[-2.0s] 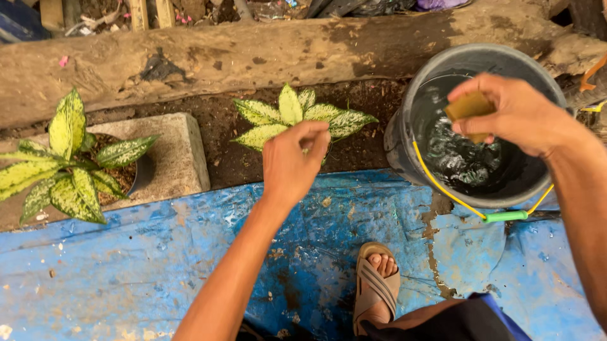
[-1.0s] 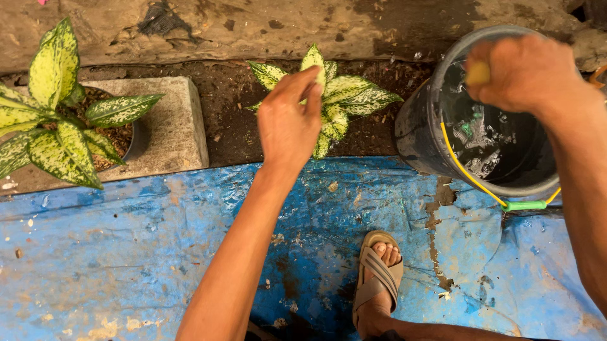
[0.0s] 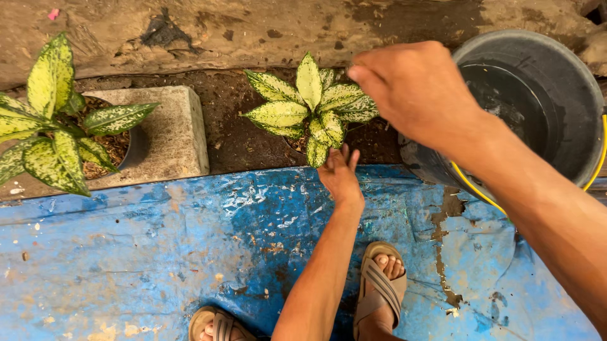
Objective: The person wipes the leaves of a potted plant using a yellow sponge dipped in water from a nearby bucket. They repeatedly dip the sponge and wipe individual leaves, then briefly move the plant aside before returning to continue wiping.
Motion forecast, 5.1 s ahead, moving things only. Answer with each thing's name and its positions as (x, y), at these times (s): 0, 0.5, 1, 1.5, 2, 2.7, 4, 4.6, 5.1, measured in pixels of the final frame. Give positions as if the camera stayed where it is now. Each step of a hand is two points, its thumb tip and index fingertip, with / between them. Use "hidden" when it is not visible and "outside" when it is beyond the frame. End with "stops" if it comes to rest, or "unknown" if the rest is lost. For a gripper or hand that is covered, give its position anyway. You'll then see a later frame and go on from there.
yellow sponge: (437, 81) (445, 78) (395, 175) (442, 109) (404, 147) (368, 184) (497, 105) (384, 122) (330, 132)
left hand: (335, 150)/(334, 153) (289, 151)/(278, 138) (284, 161)/(294, 163) (316, 145)/(323, 136) (293, 134)/(310, 130) (309, 146)/(316, 123) (316, 144)/(320, 123) (319, 138)/(326, 119) (319, 140)/(321, 134)
right hand: (353, 75)/(360, 71) (424, 85)/(427, 73) (386, 190)/(387, 171) (422, 122)/(419, 115) (358, 159)/(352, 150) (378, 192)/(369, 172) (489, 120)/(492, 96) (394, 133)/(365, 110) (326, 142)/(338, 139)

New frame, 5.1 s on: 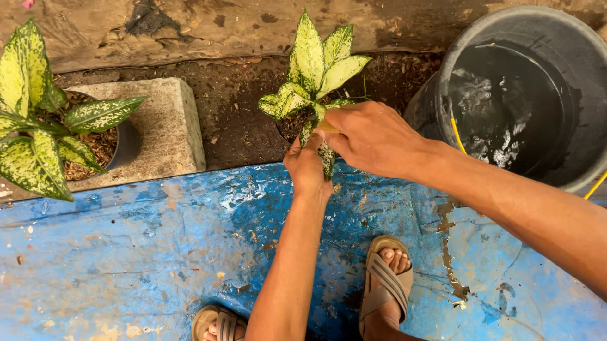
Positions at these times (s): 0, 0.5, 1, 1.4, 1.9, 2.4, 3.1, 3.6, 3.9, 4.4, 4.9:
yellow sponge: (328, 125) (430, 85) (500, 81) (334, 146) (315, 129) (314, 130) (306, 129) (303, 146) (307, 146) (305, 165) (308, 168)
left hand: (316, 134)/(318, 126) (314, 125)/(312, 126) (324, 133)/(315, 121) (314, 136)/(315, 128) (322, 151)/(314, 118) (317, 155)/(315, 121) (263, 130)/(314, 112) (258, 144)/(301, 133) (262, 149)/(306, 132) (256, 137)/(310, 113) (257, 137)/(306, 109)
right hand: (324, 135)/(336, 132) (434, 110)/(437, 92) (496, 105)/(491, 82) (322, 161)/(323, 146) (334, 136)/(312, 121) (336, 139)/(315, 127) (335, 146)/(307, 134) (337, 156)/(305, 146) (340, 158)/(307, 137) (335, 170)/(311, 160) (333, 186)/(317, 177)

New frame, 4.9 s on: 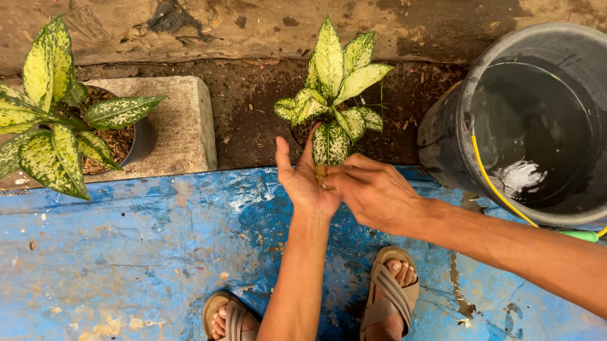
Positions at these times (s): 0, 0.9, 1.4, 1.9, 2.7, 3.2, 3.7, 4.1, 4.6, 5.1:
yellow sponge: (322, 174) (362, 147) (334, 172) (338, 155) (345, 128) (330, 128) (319, 128) (318, 142) (336, 132) (323, 153)
left hand: (273, 140)/(324, 115) (328, 149)/(334, 142) (303, 147)/(330, 141) (332, 149)/(317, 130) (319, 144)/(323, 137) (310, 146)/(319, 139) (317, 148)/(327, 135) (307, 141)/(318, 134) (301, 145)/(317, 133) (300, 151)/(307, 148)
right hand: (346, 194)/(331, 185) (367, 148)/(361, 138) (360, 195)/(337, 175) (370, 154)/(369, 150) (357, 140)/(345, 125) (353, 145)/(342, 131) (347, 145)/(329, 130) (349, 159)/(328, 149) (352, 142)/(338, 127) (349, 170)/(336, 156)

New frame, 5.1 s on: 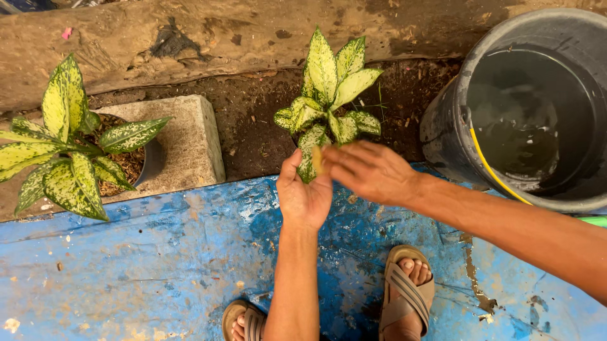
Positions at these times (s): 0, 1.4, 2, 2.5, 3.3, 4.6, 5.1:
yellow sponge: (318, 159) (317, 186) (413, 116) (401, 106) (327, 139) (318, 166) (386, 138)
left hand: (297, 159)/(305, 155) (304, 153)/(321, 147) (344, 167)/(344, 146) (346, 131)/(329, 122) (333, 150)/(329, 129) (274, 136)/(322, 112) (342, 149)/(327, 126)
right hand: (344, 173)/(330, 161) (338, 196)/(327, 191) (424, 122)/(412, 103) (409, 108)/(402, 94) (352, 145)/(333, 133) (347, 182)/(327, 174) (408, 138)/(393, 128)

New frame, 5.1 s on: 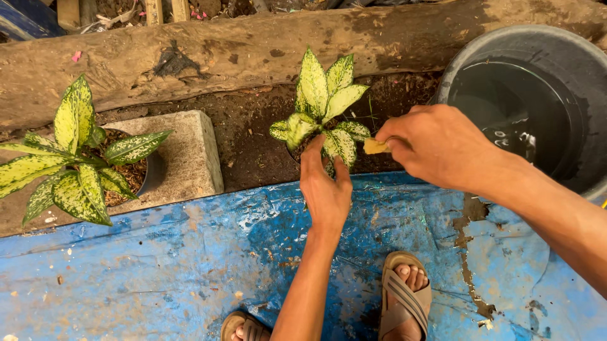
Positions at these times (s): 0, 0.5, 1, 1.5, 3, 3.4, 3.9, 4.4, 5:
yellow sponge: (376, 146) (377, 136) (344, 143) (324, 136) (367, 151) (382, 124) (357, 117) (317, 134) (301, 127)
left hand: (336, 159)/(321, 137) (363, 160)/(342, 134) (322, 140)/(315, 127) (313, 142)/(321, 131) (320, 149)/(316, 130) (308, 143)/(314, 129) (293, 134)/(297, 123) (290, 146)/(282, 142) (284, 133)/(284, 134)
right hand: (396, 146)/(382, 137) (393, 136)/(385, 127) (349, 138)/(348, 135) (340, 152)/(329, 136) (385, 156)/(371, 145) (409, 129)/(392, 111) (377, 121)/(366, 107) (330, 138)/(323, 123) (314, 138)/(302, 120)

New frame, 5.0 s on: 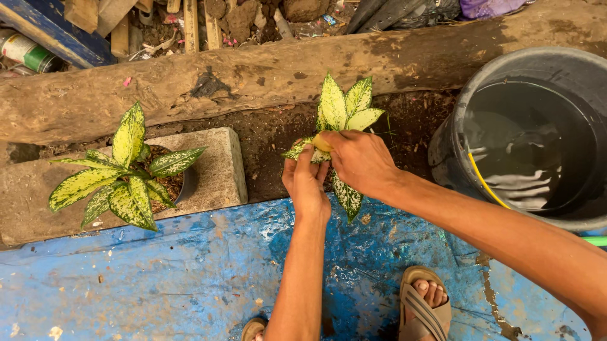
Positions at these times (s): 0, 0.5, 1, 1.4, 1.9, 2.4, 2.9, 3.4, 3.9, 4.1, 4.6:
yellow sponge: (322, 142) (316, 139) (311, 133) (362, 114) (394, 206) (381, 171) (373, 225) (371, 189) (331, 185) stops
small potted plant with speckled leaves: (341, 135) (341, 135) (341, 135) (341, 135) (341, 135) (346, 137) (335, 154) stops
left hand: (306, 147)/(306, 148) (296, 143)/(302, 131) (280, 147)/(307, 134) (267, 143)/(299, 128) (268, 166)/(279, 158) (297, 162)/(307, 153) (268, 147)/(295, 143) (317, 187)/(320, 183) (330, 194)/(327, 176) (329, 196)/(325, 178) (294, 188)/(328, 176)
right hand: (335, 153)/(324, 136) (331, 146)/(325, 138) (322, 142)/(317, 134) (374, 110)/(366, 96) (388, 188)/(382, 193) (380, 153)/(373, 154) (369, 204)/(357, 193) (375, 195)/(368, 182) (358, 193)/(338, 176) (362, 196)/(335, 180) (354, 196)/(333, 179)

